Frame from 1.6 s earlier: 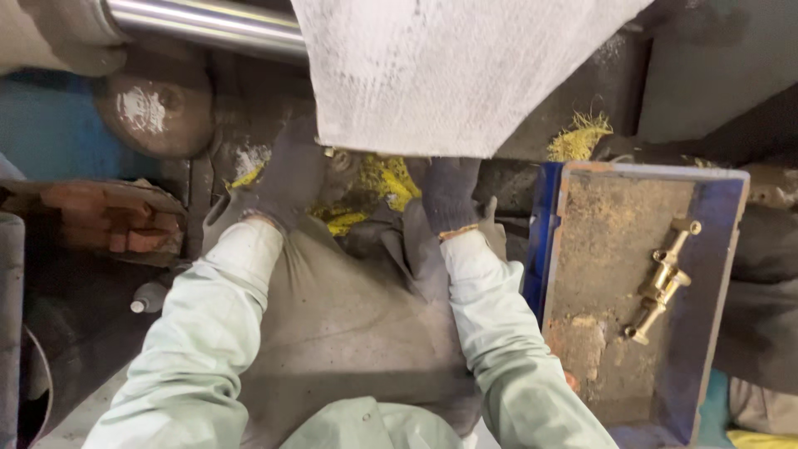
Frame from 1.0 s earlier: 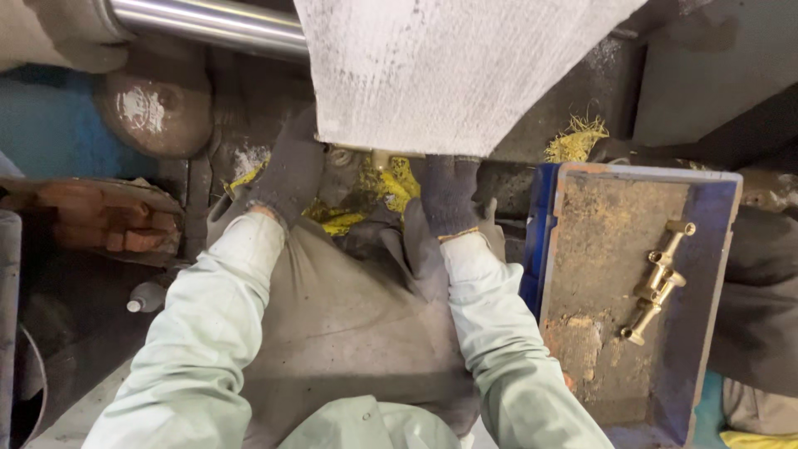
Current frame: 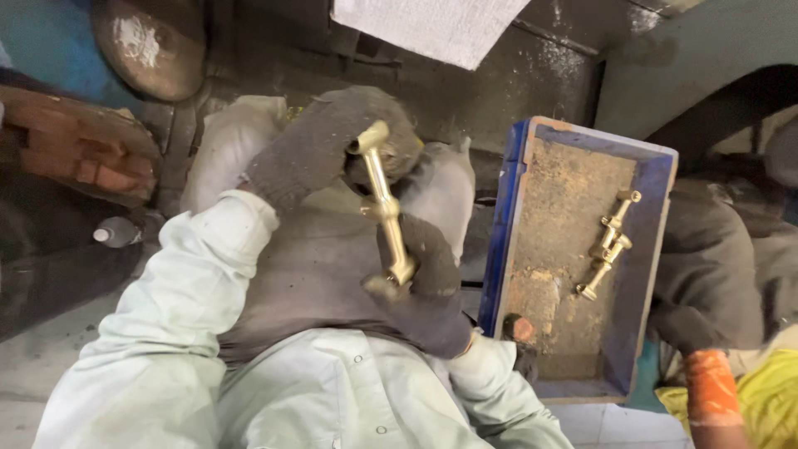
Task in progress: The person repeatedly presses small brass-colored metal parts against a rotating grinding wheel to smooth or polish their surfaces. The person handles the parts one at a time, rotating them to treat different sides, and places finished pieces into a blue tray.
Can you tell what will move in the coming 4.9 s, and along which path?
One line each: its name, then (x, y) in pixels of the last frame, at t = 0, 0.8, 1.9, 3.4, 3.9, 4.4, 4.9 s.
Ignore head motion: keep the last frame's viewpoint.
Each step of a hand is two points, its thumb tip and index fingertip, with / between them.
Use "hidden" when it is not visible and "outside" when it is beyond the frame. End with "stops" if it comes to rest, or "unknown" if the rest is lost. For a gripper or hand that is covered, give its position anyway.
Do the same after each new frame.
brass pipe fitting: (384, 206) (419, 244) (360, 77) (356, 91) (362, 80) (353, 100) (351, 84)
left hand: (356, 134)/(371, 106) (427, 158)/(454, 132) (336, 33)/(342, 2) (330, 35)/(335, 25) (339, 42)/(338, 13) (332, 26)/(337, 13) (299, 10)/(320, 38)
right hand: (363, 281)/(393, 224) (366, 315)/(411, 257) (376, 103)/(383, 97) (376, 111)/(376, 101) (382, 100)/(385, 89) (369, 136)/(368, 127) (373, 118)/(368, 110)

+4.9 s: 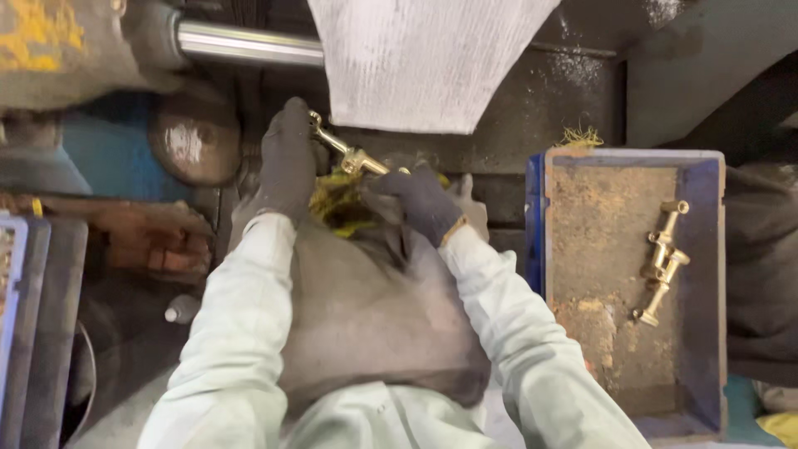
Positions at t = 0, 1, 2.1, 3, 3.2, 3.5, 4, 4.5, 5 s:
brass pipe fitting: (354, 160) (385, 307) (391, 276) (363, 153) (362, 157) (361, 149) (362, 157) (362, 149) (363, 163)
left hand: (296, 110)/(320, 126) (368, 344)/(386, 324) (361, 315)/(364, 270) (329, 146)/(335, 147) (326, 153)/(333, 144) (331, 141)/(336, 141) (329, 150)/(333, 146) (332, 139)/(337, 137) (327, 162)/(332, 146)
right hand: (379, 185)/(375, 176) (376, 360)/(376, 342) (432, 260)/(429, 250) (388, 141)/(391, 122) (387, 143)/(391, 123) (388, 139)/(392, 117) (385, 144)/(393, 118) (391, 144)/(397, 127) (384, 146)/(393, 123)

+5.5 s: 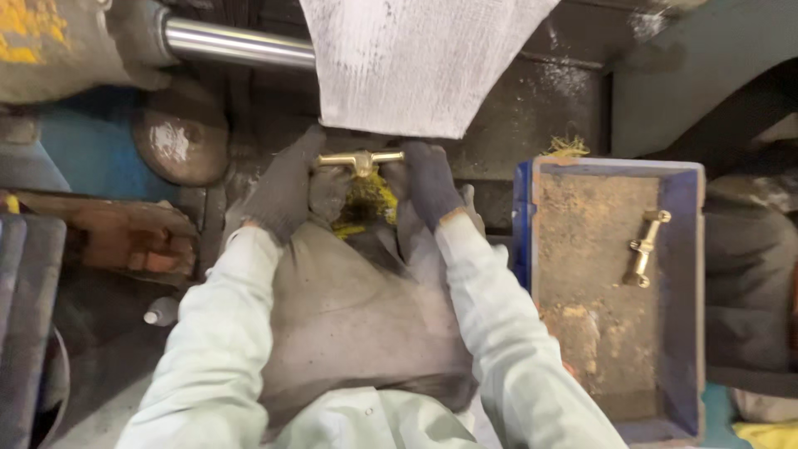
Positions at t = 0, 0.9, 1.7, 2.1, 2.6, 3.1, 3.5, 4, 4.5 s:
brass pipe fitting: (363, 161) (412, 300) (402, 299) (409, 309) (375, 249) (347, 199) (341, 175) (338, 157) (332, 149)
reddish-brown polishing compound block: (569, 370) (569, 370) (569, 370) (569, 370) (569, 370) (551, 345) (620, 328) (392, 183) (368, 155)
left hand: (316, 137)/(338, 147) (405, 209)/(417, 212) (394, 220)/(406, 212) (377, 233)/(405, 220) unknown
right hand: (393, 158)/(391, 154) (387, 397)/(415, 346) (393, 403)/(404, 356) (439, 398)/(418, 361) (576, 315)/(581, 309) (549, 358)/(558, 339) (609, 339)/(608, 318) (390, 205)/(387, 184) (369, 170)/(359, 172)

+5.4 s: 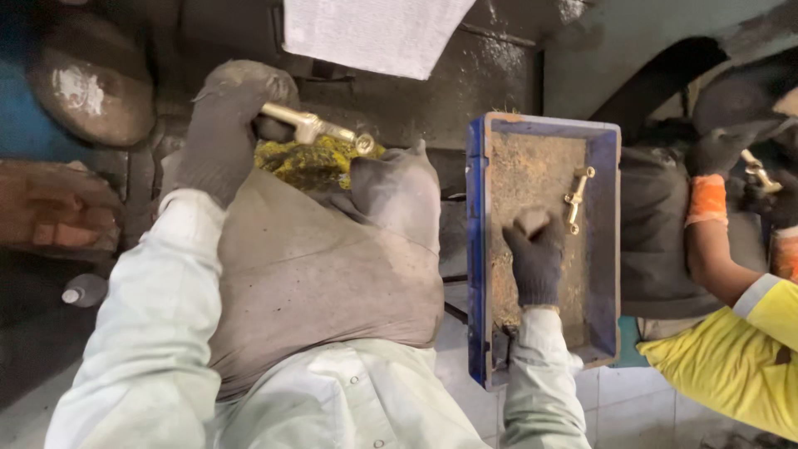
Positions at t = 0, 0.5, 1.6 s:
brass pipe fitting: (308, 126) (343, 175) (310, 90)
reddish-brown polishing compound block: (534, 222) hidden (500, 223)
left hand: (255, 86)/(272, 93) (292, 135)/(302, 128) (261, 37)/(269, 44)
right hand: (506, 230)/(529, 214) (512, 254)/(533, 248) (338, 108)/(347, 92)

